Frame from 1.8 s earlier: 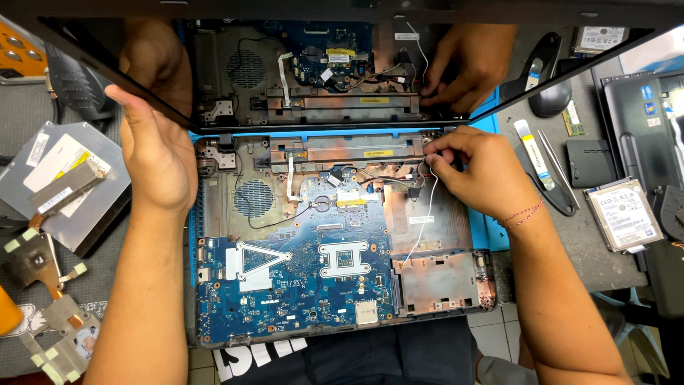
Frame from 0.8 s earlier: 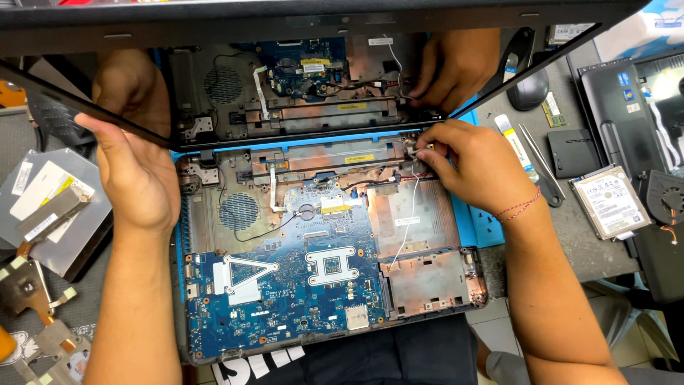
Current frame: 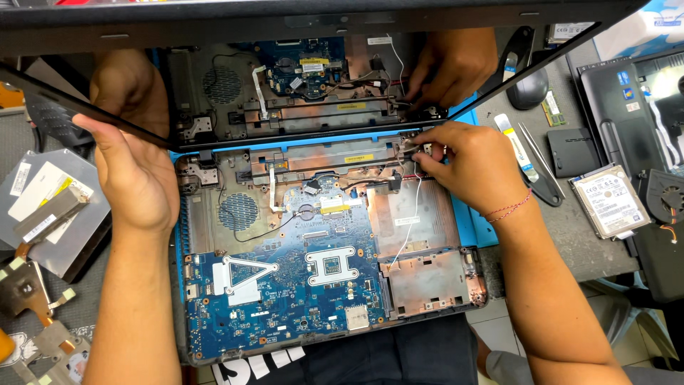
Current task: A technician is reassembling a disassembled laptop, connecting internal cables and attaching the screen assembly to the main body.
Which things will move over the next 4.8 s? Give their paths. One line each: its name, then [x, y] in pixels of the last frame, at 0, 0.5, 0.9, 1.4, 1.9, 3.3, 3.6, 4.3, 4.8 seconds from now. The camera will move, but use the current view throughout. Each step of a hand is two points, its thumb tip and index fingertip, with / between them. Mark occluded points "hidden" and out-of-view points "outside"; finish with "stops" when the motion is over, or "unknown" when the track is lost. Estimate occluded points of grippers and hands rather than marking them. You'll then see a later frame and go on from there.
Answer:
laptop screen assembly: [315, 75] [313, 76] [313, 76] [309, 77] [310, 77] [309, 74] [303, 72] [299, 73] [293, 73]
thin white antenna wire: [416, 206] [414, 205] [412, 205] [406, 207] [407, 206] [384, 245] stops
right hand: [422, 155]/[418, 142] [437, 152]/[420, 145] [423, 155]/[419, 148] [410, 167]/[409, 161] [411, 160]/[408, 159] [384, 203]/[378, 179] [371, 198]/[369, 183] [380, 185]/[374, 174] [319, 199]/[323, 182]

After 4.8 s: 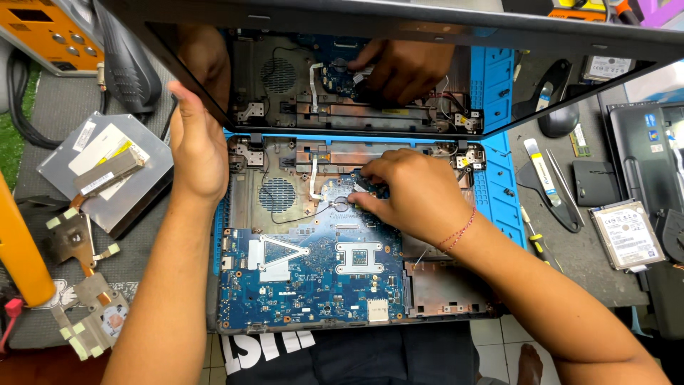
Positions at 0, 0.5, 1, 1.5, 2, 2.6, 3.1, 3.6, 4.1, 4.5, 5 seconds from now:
black display cable with connector: [367, 185] [371, 184] [391, 187] [386, 192] [387, 195] [386, 197] [386, 199] [386, 199] [386, 198] [386, 197] [393, 190]
left hand: [180, 86]/[212, 45] [177, 88]/[206, 48] [185, 97]/[213, 65] [182, 89]/[215, 48] [180, 81]/[216, 38] [178, 86]/[214, 42] [179, 87]/[220, 43] [178, 88]/[213, 43] [178, 87]/[215, 41] [179, 87]/[214, 42] [178, 85]/[210, 38]
right hand: [360, 192]/[365, 178] [371, 183]/[368, 179] [389, 181]/[390, 188] [382, 187]/[383, 191] [389, 192]/[389, 192] [397, 190]/[387, 193] [392, 191]/[387, 194] [387, 193]/[386, 194] [388, 205]/[383, 199] [388, 202]/[385, 201] [411, 195]/[407, 189]

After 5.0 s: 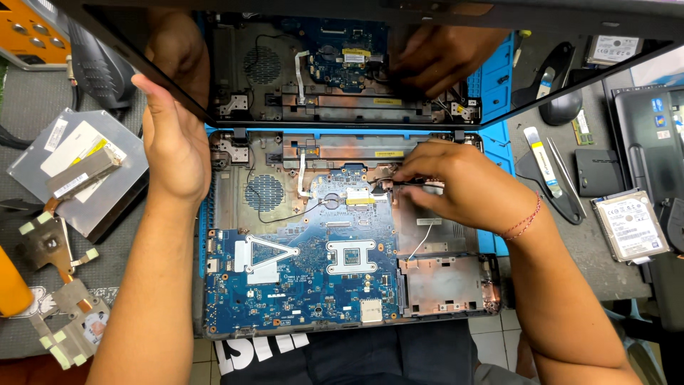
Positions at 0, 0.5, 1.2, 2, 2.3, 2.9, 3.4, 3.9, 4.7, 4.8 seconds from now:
laptop screen assembly: [347, 61] [346, 63] [346, 89] [357, 90] [351, 84] [349, 82] [348, 74] [338, 76] stops
thin white antenna wire: [429, 231] [429, 231] [428, 252] [515, 230] [461, 228] [422, 223] [423, 225] [418, 167] [386, 191] [388, 192]
left hand: [140, 79]/[177, 26] [140, 78]/[178, 26] [148, 96]/[182, 50] [150, 102]/[196, 59] [146, 99]/[195, 72] [148, 96]/[192, 94] [147, 96]/[192, 58] [143, 97]/[190, 51] stops
right hand: [403, 192]/[399, 185] [372, 196]/[371, 182] [458, 231]/[435, 219] [532, 216]/[536, 222] [480, 206]/[480, 204] [429, 223]/[442, 223] [440, 177]/[411, 175] [456, 139]/[446, 131] [421, 180]/[416, 181] [428, 181]/[413, 181]

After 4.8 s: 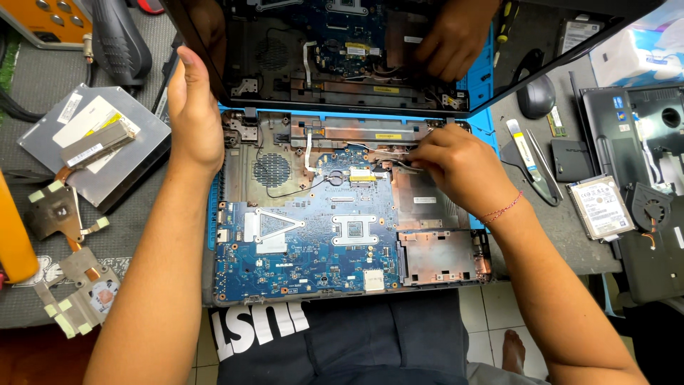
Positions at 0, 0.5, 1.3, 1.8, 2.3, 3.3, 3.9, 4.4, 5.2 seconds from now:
thin white antenna wire: [393, 159] [391, 158] [398, 160] [406, 162] [407, 153] [407, 160] [405, 160] [405, 163] [443, 177]
right hand: [425, 160]/[412, 159] [432, 155]/[414, 154] [435, 162]/[427, 155] [426, 160]/[422, 156] [428, 152]/[430, 147] [431, 159]/[423, 156] [426, 158]/[425, 157] [431, 172]/[420, 158] [444, 160]/[444, 155]

